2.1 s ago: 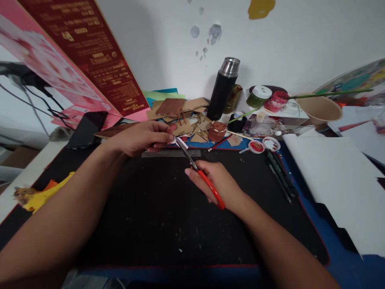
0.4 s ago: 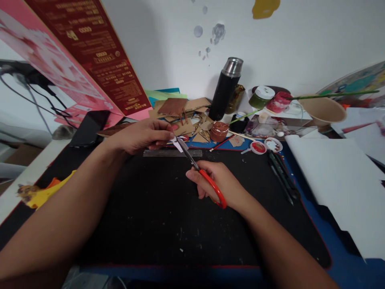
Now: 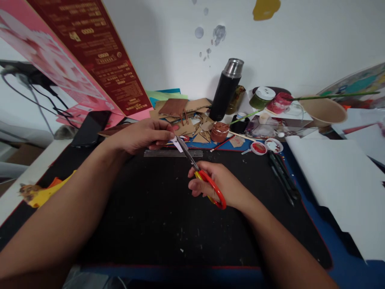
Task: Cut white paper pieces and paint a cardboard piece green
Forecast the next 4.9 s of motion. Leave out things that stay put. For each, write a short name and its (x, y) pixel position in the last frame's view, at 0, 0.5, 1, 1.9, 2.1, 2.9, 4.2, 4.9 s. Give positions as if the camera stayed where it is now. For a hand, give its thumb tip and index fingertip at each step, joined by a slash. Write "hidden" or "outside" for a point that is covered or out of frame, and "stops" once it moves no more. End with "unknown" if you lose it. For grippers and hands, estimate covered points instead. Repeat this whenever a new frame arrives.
scissors with red and yellow handles: (202, 173) (201, 174) (202, 173) (203, 172) (203, 172) (203, 173) (203, 173) (210, 160)
small squarish white paper piece: (178, 144) (178, 145) (177, 145) (180, 146) (180, 147) (180, 147) (184, 153) (187, 153)
small paper circle, white with a red side: hidden hidden hidden hidden hidden hidden (177, 144) (184, 126)
left hand: (176, 138)/(171, 139) (176, 137)/(171, 139) (176, 137)/(171, 138) (179, 140)/(174, 143) (180, 141)/(174, 144) (180, 141)/(173, 144) (181, 142)/(174, 145) (190, 126)/(178, 133)
right hand: (180, 187)/(190, 180) (185, 191)/(189, 179) (183, 177)/(189, 179) (187, 169)/(193, 181) (186, 169)/(194, 182) (186, 169)/(194, 182) (186, 169)/(196, 183) (198, 153)/(195, 164)

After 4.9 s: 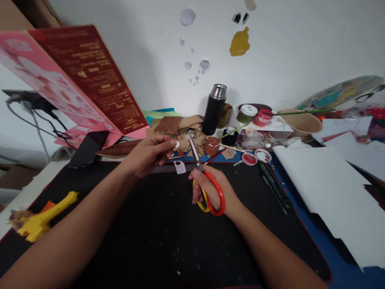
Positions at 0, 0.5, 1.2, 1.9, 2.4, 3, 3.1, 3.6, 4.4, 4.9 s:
scissors with red and yellow handles: (202, 174) (210, 171) (211, 170) (204, 174) (204, 176) (200, 178) stops
small paper circle, white with a red side: (177, 144) (196, 162) (198, 163) (184, 146) (185, 148) stops
left hand: (182, 144)/(172, 150) (203, 162)/(192, 162) (204, 164)/(194, 165) (190, 144)/(179, 152) (189, 146)/(179, 152) (189, 151)/(179, 152) (189, 152)/(179, 153) (191, 153)/(180, 153) (190, 152)/(181, 154) (189, 148)/(178, 153)
right hand: (191, 168)/(189, 178) (194, 166)/(197, 171) (197, 164)/(199, 170) (201, 169)/(190, 176) (191, 171)/(191, 182) (188, 176)/(190, 187) (187, 176)/(190, 187) (187, 176)/(190, 187) stops

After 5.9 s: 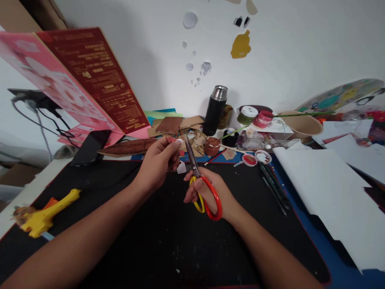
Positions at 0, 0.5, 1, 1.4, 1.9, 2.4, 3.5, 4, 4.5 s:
small paper circle, white with a red side: (180, 142) (180, 145) (186, 151) stops
left hand: (184, 141)/(176, 148) (184, 142)/(177, 151) (190, 149)/(185, 158) stops
right hand: (191, 178)/(186, 180) (189, 175)/(186, 183) (188, 175)/(187, 185) (188, 175)/(188, 184) (189, 175)/(189, 185) stops

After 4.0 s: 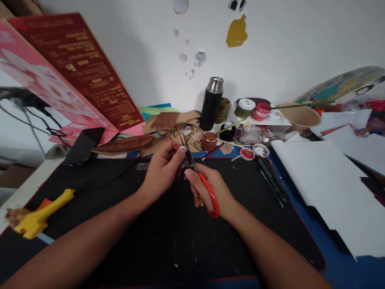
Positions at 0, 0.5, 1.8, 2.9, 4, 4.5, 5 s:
scissors with red and yellow handles: (197, 173) (197, 173) (196, 173) (196, 173) (210, 163) stops
small paper circle, white with a red side: (183, 149) (182, 148) (180, 146) (181, 148) (193, 155) (193, 159) (192, 162)
left hand: (187, 147)/(182, 156) (185, 146)/(180, 154) (184, 145)/(177, 152) (185, 146)/(180, 155) (199, 153)/(189, 163) (200, 156)/(192, 168) (190, 163)/(193, 163)
right hand: (185, 171)/(189, 183) (185, 171)/(188, 182) (183, 172)/(188, 183) (183, 172)/(188, 183) (199, 155)/(200, 168) stops

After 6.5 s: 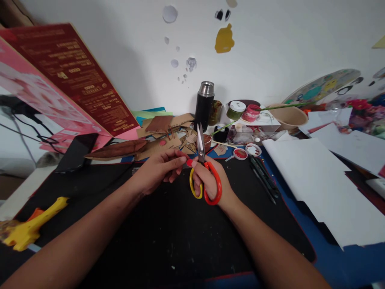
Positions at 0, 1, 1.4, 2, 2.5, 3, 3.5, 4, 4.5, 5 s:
scissors with red and yellow handles: (203, 165) (204, 163) (202, 164) (198, 166) (198, 167) (197, 168) (194, 170) (192, 171) (189, 174) (192, 171)
small squarish white paper piece: (172, 167) (172, 167) (172, 167) (172, 167) (172, 167) (172, 167) (150, 130) (154, 132) (160, 135) (168, 142)
small paper circle, white with a red side: (189, 163) (169, 174) (165, 176) (159, 179) stops
left hand: (190, 157)/(186, 162) (173, 170)/(169, 174) (159, 172)/(159, 173) (161, 176)/(158, 179) (166, 156)/(170, 153) (171, 162)/(174, 163) (154, 133)/(151, 134) (160, 133)/(154, 137) (168, 137)/(161, 141) (175, 142)/(168, 145)
right hand: (190, 160)/(192, 166) (193, 160)/(192, 165) (189, 162)/(190, 168) (185, 163)/(187, 170) (185, 164)/(188, 171) (183, 166)/(185, 171) (182, 166)/(183, 172) (187, 170)/(177, 172) (186, 178)/(173, 174) (184, 168)/(178, 173)

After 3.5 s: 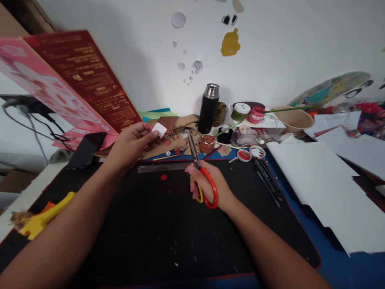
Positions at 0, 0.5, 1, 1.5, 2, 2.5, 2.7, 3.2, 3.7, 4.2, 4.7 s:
small squarish white paper piece: (159, 130) (163, 132) (168, 134) (176, 141) (183, 147) stops
left hand: (161, 133)/(157, 134) (166, 133)/(161, 136) (174, 137)/(167, 141) (180, 142)/(173, 145) (190, 149)/(179, 151) stops
right hand: (187, 165)/(187, 172) (192, 169)/(182, 171) (191, 177)/(177, 173) (189, 167)/(183, 172) (183, 173)/(182, 177) (183, 172)/(182, 178) stops

